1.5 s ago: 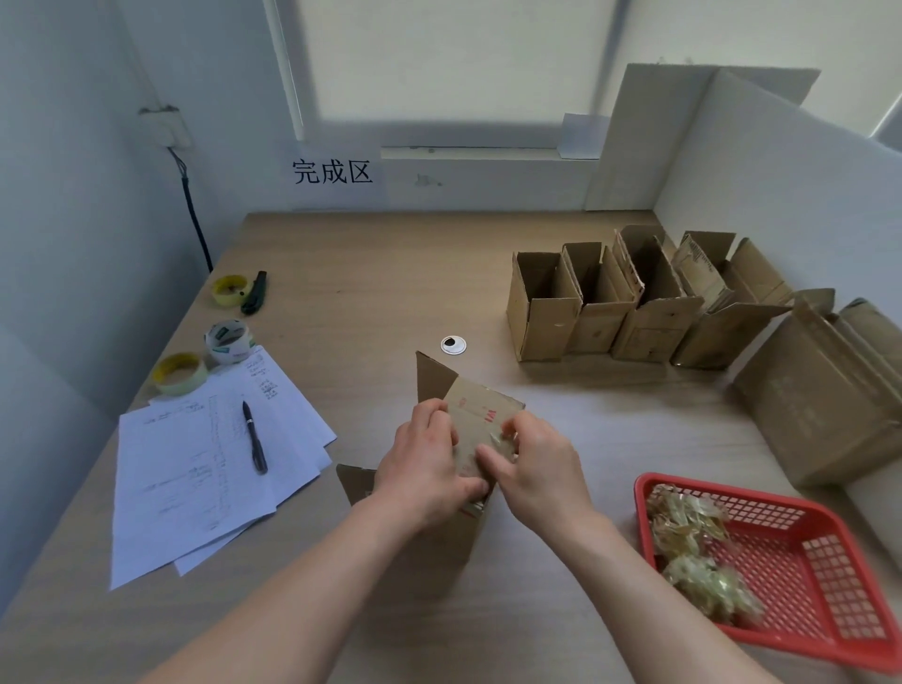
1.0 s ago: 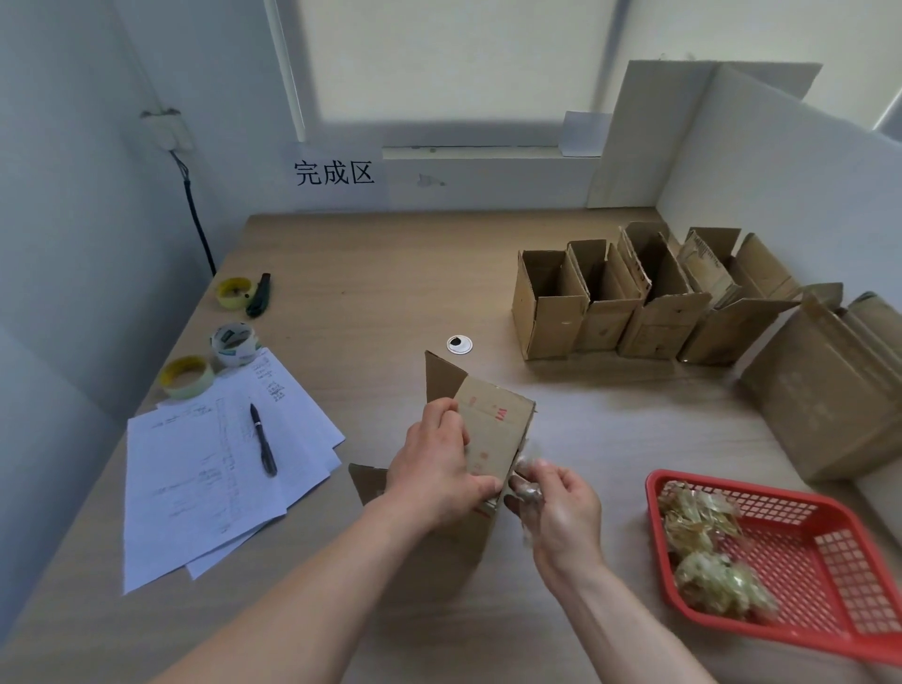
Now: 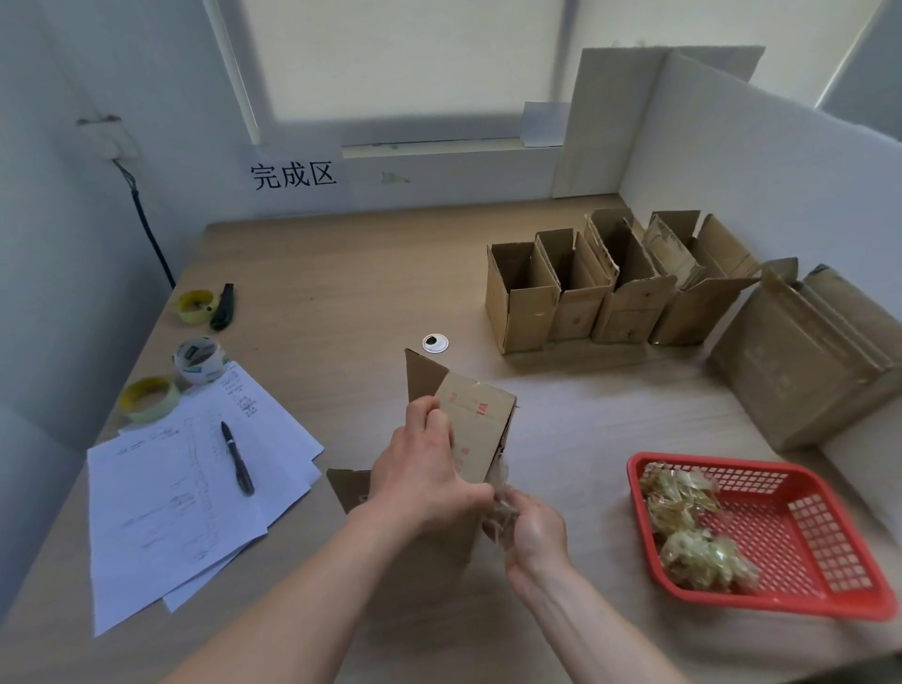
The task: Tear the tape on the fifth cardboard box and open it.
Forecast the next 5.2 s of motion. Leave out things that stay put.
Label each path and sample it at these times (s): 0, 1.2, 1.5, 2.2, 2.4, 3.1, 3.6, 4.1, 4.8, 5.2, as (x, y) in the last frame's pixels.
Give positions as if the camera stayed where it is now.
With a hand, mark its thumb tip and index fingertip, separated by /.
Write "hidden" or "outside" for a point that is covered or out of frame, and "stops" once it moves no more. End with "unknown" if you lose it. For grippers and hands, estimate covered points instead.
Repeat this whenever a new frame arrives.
cardboard box with red print and white labels: (451, 458) (472, 515) (468, 485) (466, 497) (468, 493) (462, 494) (470, 494) (446, 520) (420, 535) (426, 534)
crumpled strip of clear yellowish tape: (500, 505) hidden hidden (488, 465) (490, 459) (498, 442) (522, 438) (497, 457) (484, 462) (478, 468)
left hand: (491, 491)/(446, 440) (452, 590)/(425, 487) (455, 573)/(427, 489) (441, 550)/(418, 485) (440, 539)/(419, 487) (441, 541)/(421, 486) (432, 537)/(418, 489) (404, 565)/(397, 524) (366, 581)/(366, 544) (373, 579)/(369, 542)
right hand: (506, 494)/(490, 494) (495, 422)/(509, 444) (480, 442)/(501, 463) (500, 416)/(517, 439) (507, 404)/(524, 431) (467, 445)/(494, 442) (547, 428)/(550, 423) (489, 455)/(508, 464) (446, 481)/(482, 472) (474, 467)/(484, 487)

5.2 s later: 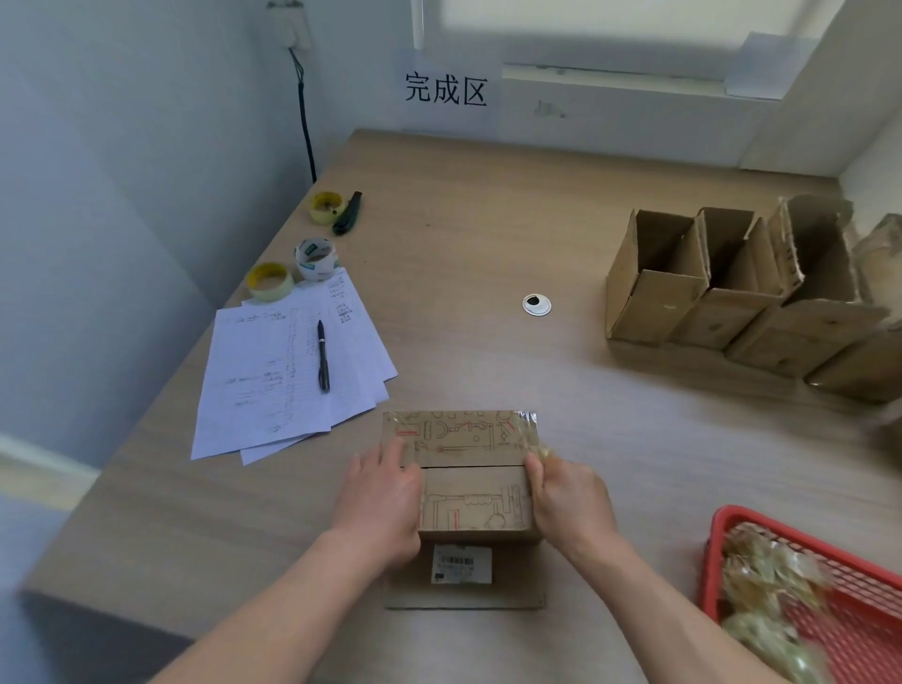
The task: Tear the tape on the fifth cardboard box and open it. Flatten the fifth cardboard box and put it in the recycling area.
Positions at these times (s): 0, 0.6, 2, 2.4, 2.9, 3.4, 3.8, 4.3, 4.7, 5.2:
cardboard box with red print and white labels: (465, 494) (463, 500) (478, 497) (474, 497) (474, 495) (471, 498) (473, 496) (475, 496) (542, 511) (578, 522)
crumpled strip of clear yellowish tape: (538, 450) (571, 458) (557, 448) (554, 422) (544, 421) (549, 429) (547, 432) (557, 459) (687, 495) (759, 580)
left hand: (403, 513)/(410, 478) (410, 521)/(407, 471) (467, 544)/(481, 428) (466, 545)/(480, 428) (468, 541)/(480, 428) (468, 540)/(480, 428) (469, 542)/(481, 428) (467, 543)/(481, 429) (542, 559)/(565, 448) (579, 576)/(603, 457)
right hand: (534, 448)/(539, 472) (588, 422)/(556, 456) (561, 447)/(559, 453) (555, 395)/(558, 416) (550, 425)/(550, 423) (541, 414)/(553, 431) (541, 397)/(554, 446) (554, 447)/(547, 449) (698, 477)/(699, 490) (745, 583)/(755, 599)

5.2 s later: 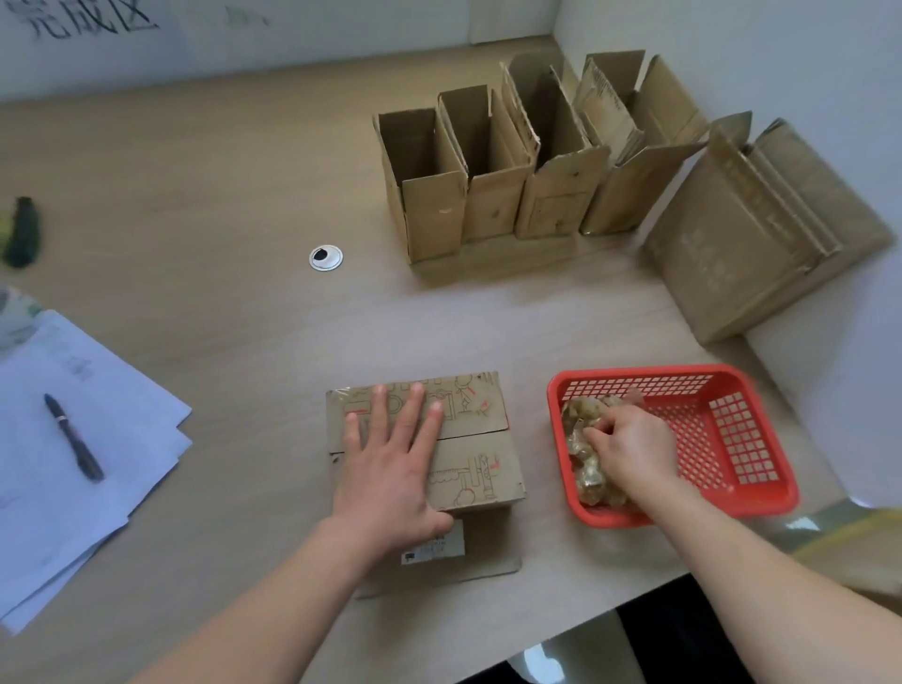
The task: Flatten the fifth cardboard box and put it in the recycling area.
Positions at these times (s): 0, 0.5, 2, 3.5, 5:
cardboard box with red print and white labels: (434, 468) (434, 468) (385, 483) (305, 460) (302, 476)
left hand: (455, 514)/(431, 395) (451, 508)/(433, 392) (372, 512)/(282, 427) (196, 496)/(201, 443) (202, 545)/(167, 512)
right hand: (587, 430)/(597, 440) (596, 436)/(596, 434) (408, 475)/(440, 414) (398, 372)/(378, 367) (335, 501)/(327, 442)

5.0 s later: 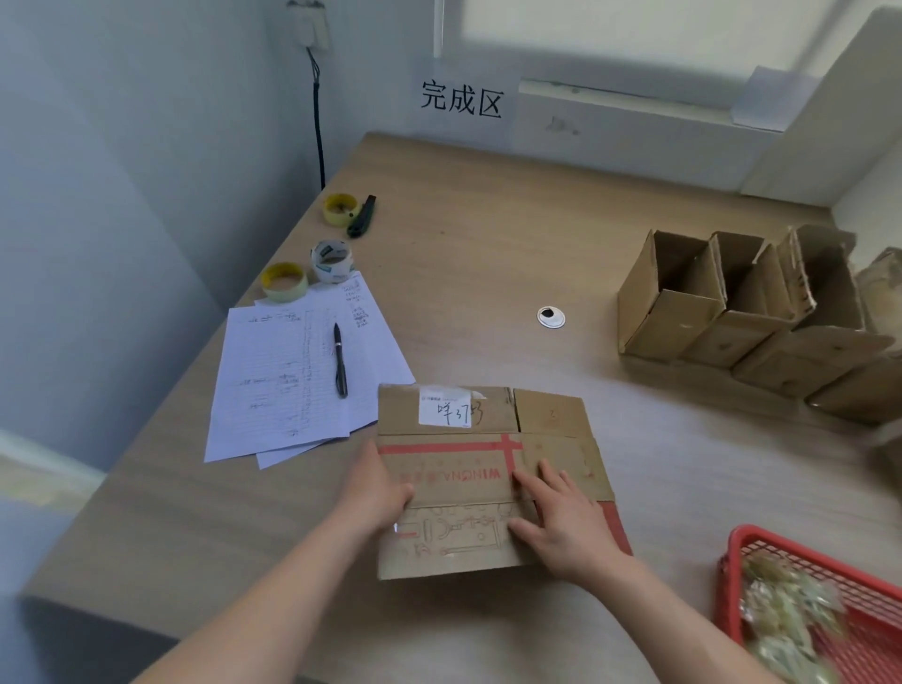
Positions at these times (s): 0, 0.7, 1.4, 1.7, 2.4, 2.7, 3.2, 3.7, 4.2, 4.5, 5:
cardboard box with red print and white labels: (493, 477) (474, 488) (498, 478) (493, 495) outside outside hidden hidden hidden hidden hidden
left hand: (410, 484)/(400, 446) (453, 568)/(438, 472) (478, 513)/(445, 462) (451, 529)/(413, 485) outside outside unknown
right hand: (508, 513)/(515, 462) (474, 509)/(484, 462) (512, 464)/(519, 427) (560, 487)/(576, 462) outside/(410, 650) outside outside unknown

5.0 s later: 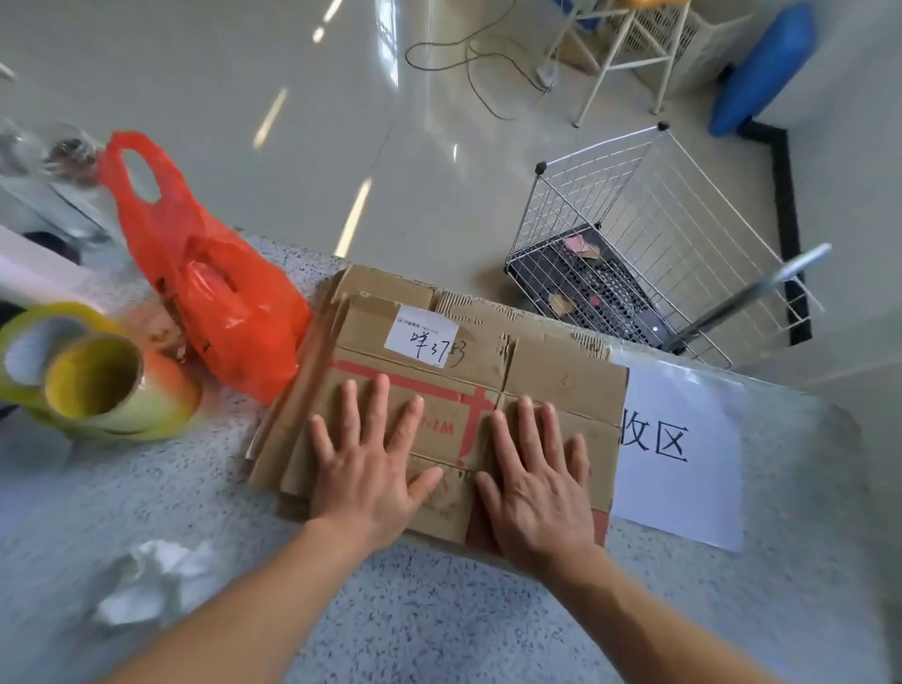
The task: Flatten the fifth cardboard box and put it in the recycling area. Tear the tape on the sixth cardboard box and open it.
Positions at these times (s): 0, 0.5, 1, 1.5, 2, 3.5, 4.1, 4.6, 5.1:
cardboard box with red print and white labels: (462, 426) (478, 446) (572, 587) hidden hidden hidden hidden hidden hidden
left hand: (439, 462)/(413, 395) (441, 452)/(411, 387) outside/(836, 628) unknown
right hand: (481, 467)/(502, 410) (503, 468)/(499, 414) outside unknown

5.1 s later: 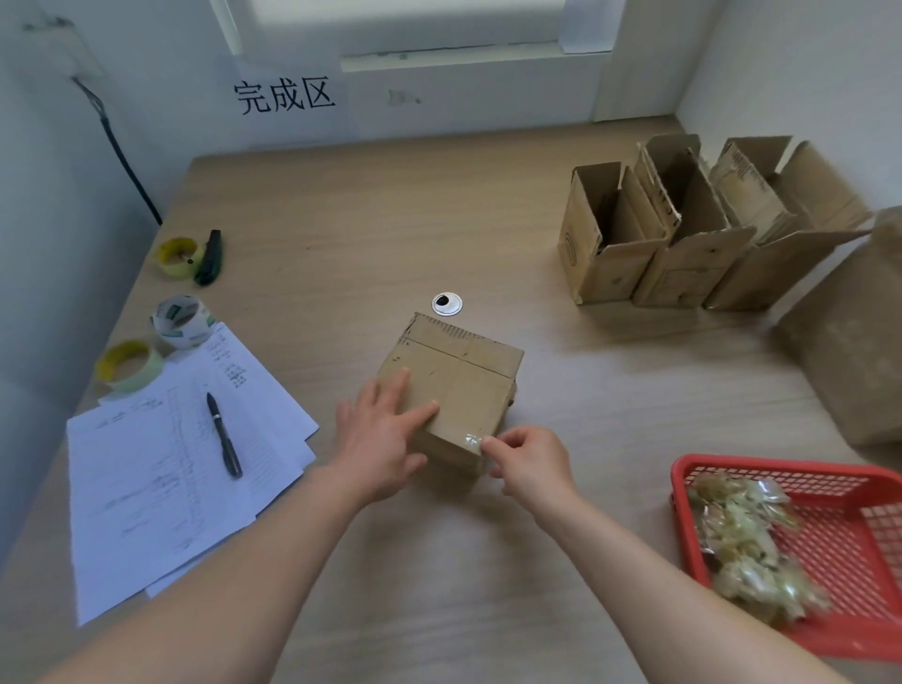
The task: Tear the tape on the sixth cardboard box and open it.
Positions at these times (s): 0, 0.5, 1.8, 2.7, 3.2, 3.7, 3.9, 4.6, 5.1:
small plain brown cardboard box: (451, 391) (448, 421) (464, 440) (414, 449) (392, 457) (378, 458) (373, 460) (349, 474) (352, 485)
short strip of clear tape: (474, 443) (500, 460) hidden hidden hidden (442, 450) (442, 453) (456, 492) (454, 498)
left hand: (424, 454)/(437, 399) (433, 472)/(431, 434) (437, 474)/(436, 434) (465, 468)/(432, 379) (446, 501)/(414, 396) (425, 514)/(390, 418) (429, 522)/(389, 428) (436, 541)/(368, 475) (439, 553)/(373, 484)
right hand: (483, 440)/(488, 454) (511, 449)/(522, 459) (513, 492)/(512, 497) (482, 411)/(493, 409) (427, 460)/(455, 461) (455, 429)/(460, 449) (457, 432)/(469, 442) (493, 447)/(497, 462) (452, 458)/(473, 494)

